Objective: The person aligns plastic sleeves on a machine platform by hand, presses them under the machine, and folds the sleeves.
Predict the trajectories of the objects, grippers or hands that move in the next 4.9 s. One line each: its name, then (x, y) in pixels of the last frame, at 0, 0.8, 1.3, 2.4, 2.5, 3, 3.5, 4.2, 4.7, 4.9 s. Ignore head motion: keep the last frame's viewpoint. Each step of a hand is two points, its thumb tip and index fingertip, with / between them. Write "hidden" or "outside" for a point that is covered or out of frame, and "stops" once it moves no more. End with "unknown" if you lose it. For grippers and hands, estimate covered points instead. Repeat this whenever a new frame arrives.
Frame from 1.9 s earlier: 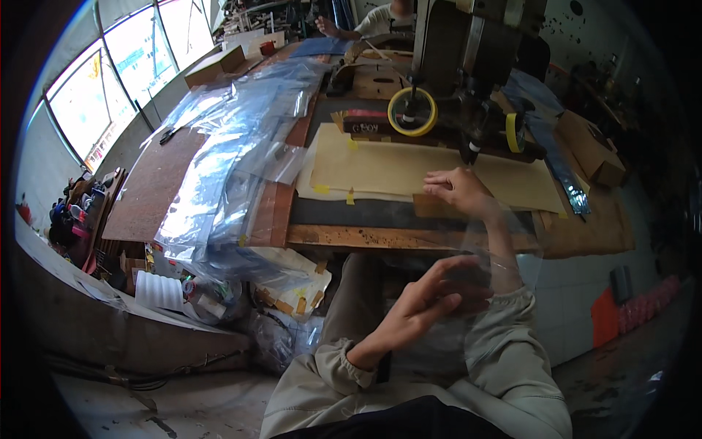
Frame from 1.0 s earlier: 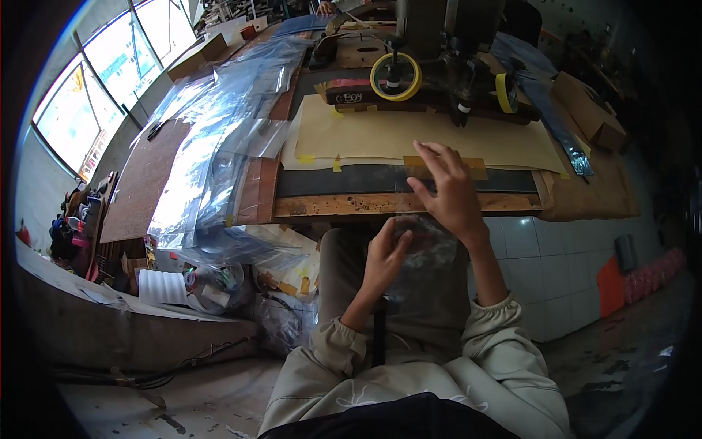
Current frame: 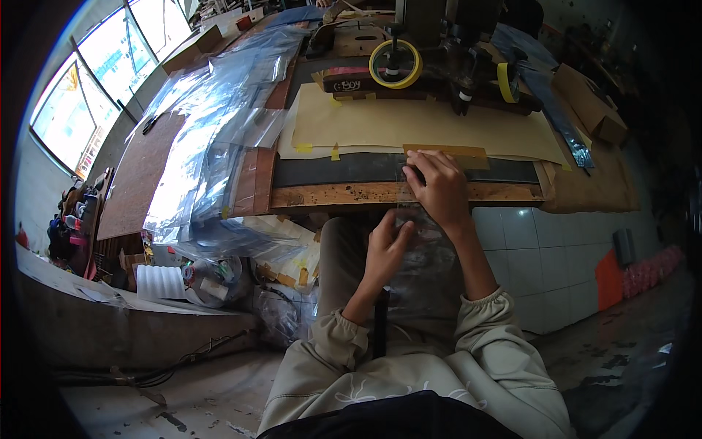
bunch of clear plastic sleeves: (428, 236) (427, 238) (428, 239) (429, 239) (429, 239) (417, 251) (417, 255) (424, 249) (434, 263) (459, 260)
single clear plastic sleeve: hidden hidden hidden hidden hidden hidden hidden hidden (439, 183) (460, 109)
left hand: (410, 223)/(411, 218) (408, 223)/(400, 216) (407, 225)/(381, 191) (407, 224)/(383, 184) (406, 223)/(385, 184) (402, 219)/(382, 178) (402, 223)/(385, 179) (405, 232)/(411, 220) (409, 243)/(412, 248) (424, 273)/(413, 279)
right hand: (410, 170)/(415, 163) (411, 169)/(404, 152) (411, 169)/(403, 157) (417, 168)/(421, 157) (417, 167)/(424, 158) (411, 214)/(415, 216) (416, 225)/(417, 224) (434, 213)/(437, 195) (459, 174)/(467, 152) (485, 92)/(488, 86)

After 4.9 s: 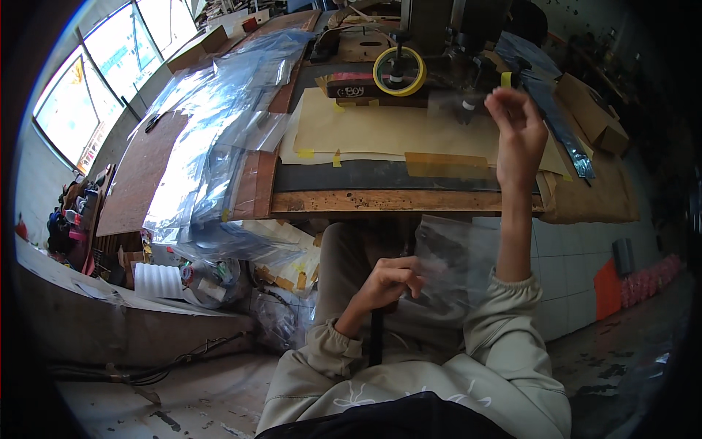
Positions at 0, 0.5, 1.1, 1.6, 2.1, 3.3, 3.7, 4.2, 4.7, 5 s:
bunch of clear plastic sleeves: (456, 269) (429, 272) (420, 255) (421, 242) stops
single clear plastic sleeve: (461, 119) (431, 157) (414, 137) (415, 130) stops
left hand: (421, 281)/(409, 287) (391, 278)/(396, 287) (382, 262)/(389, 265) (385, 247)/(392, 248) stops
right hand: (486, 102)/(489, 96) (411, 184)/(420, 159) (396, 168)/(411, 140) (398, 159)/(412, 132) (400, 157)/(411, 130) stops

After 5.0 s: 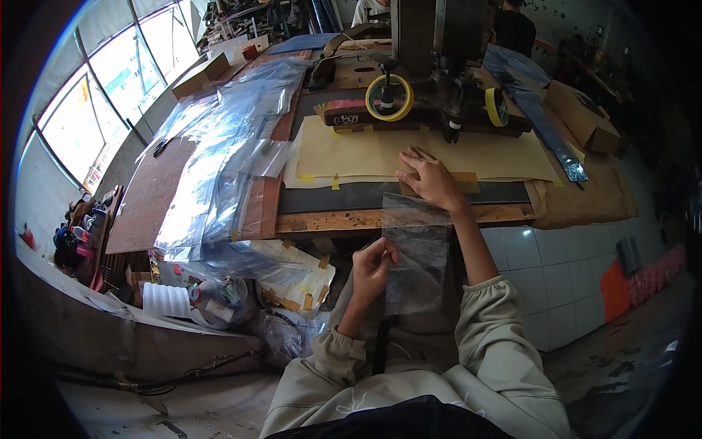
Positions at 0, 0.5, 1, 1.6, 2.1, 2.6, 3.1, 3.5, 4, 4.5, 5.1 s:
bunch of clear plastic sleeves: (416, 255) (416, 255) (416, 254) (416, 256) (420, 247) (438, 291) (436, 289) (437, 273) (419, 245) (418, 242) (413, 239)
single clear plastic sleeve: (411, 153) (411, 152) (410, 152) (412, 152) (414, 152) (425, 173) (425, 185) (413, 173) (409, 150) stops
left hand: (386, 259)/(391, 258) (386, 259)/(391, 258) (386, 259)/(391, 258) (387, 261)/(391, 261) (383, 253)/(388, 257) (399, 308)/(406, 311) (401, 305)/(407, 307) (398, 288)/(405, 290) (391, 253)/(396, 256) (390, 248)/(394, 252) (385, 240)/(388, 243)

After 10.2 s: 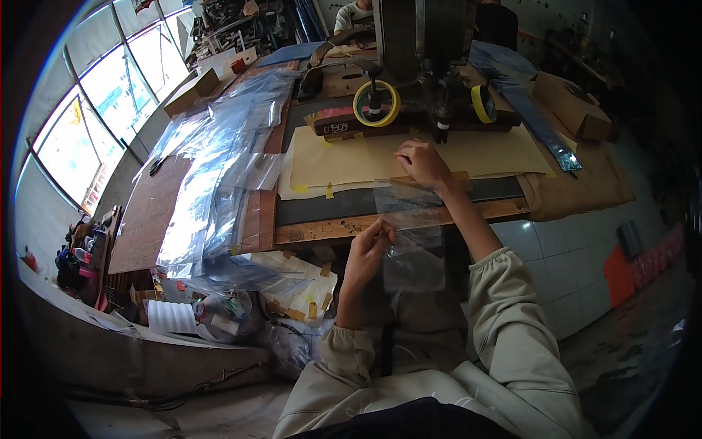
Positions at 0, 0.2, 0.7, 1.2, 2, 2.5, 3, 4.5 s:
bunch of clear plastic sleeves: (412, 236) (414, 234) (419, 235) (421, 225) (441, 311) (415, 259) (417, 243) (415, 243)
single clear plastic sleeve: (401, 150) (403, 152) (402, 151) (400, 153) (416, 219) (410, 218) (415, 224) (414, 227)
left hand: (385, 238)/(389, 242) (385, 238)/(392, 241) (388, 225)/(396, 225) (390, 226)/(399, 224) (398, 342)/(415, 340) (384, 265)/(392, 262) (400, 239)/(400, 236) (400, 244)/(398, 243)
right hand: (398, 157)/(396, 156) (398, 158)/(397, 156) (393, 159)/(394, 147) (391, 165)/(391, 148) (410, 248)/(398, 221) (456, 232)/(446, 213) (430, 258)/(426, 247) (436, 208)/(426, 195)

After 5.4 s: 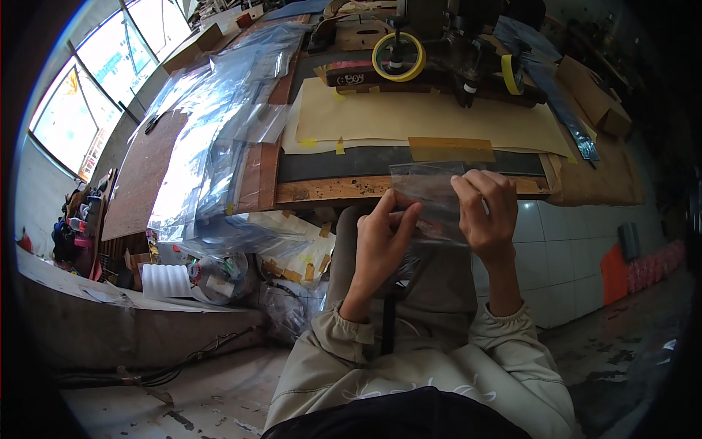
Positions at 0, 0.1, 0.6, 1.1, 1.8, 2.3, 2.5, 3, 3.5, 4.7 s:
bunch of clear plastic sleeves: (430, 209) (431, 208) (438, 205) (438, 225) (440, 240) (430, 217) (432, 229) (429, 216) (425, 198) (425, 202)
single clear plastic sleeve: (429, 193) (430, 193) (463, 183) (439, 165) (438, 122) (419, 124) (421, 124) (422, 125) hidden (419, 113)
left hand: (417, 207)/(412, 206) (415, 208)/(411, 206) (419, 212)/(413, 198) (418, 234)/(425, 229) (414, 278)/(427, 277) (412, 251)/(414, 243) (414, 241)/(415, 230) (409, 231)/(412, 228) (403, 212)/(407, 204) (406, 211)/(410, 204)
right hand: (459, 188)/(463, 183) (456, 193)/(463, 190) (461, 219)/(463, 199) (436, 190)/(437, 149) (427, 135)/(427, 122) (385, 144)/(403, 121) (386, 140)/(405, 113) (383, 141)/(404, 113) unknown

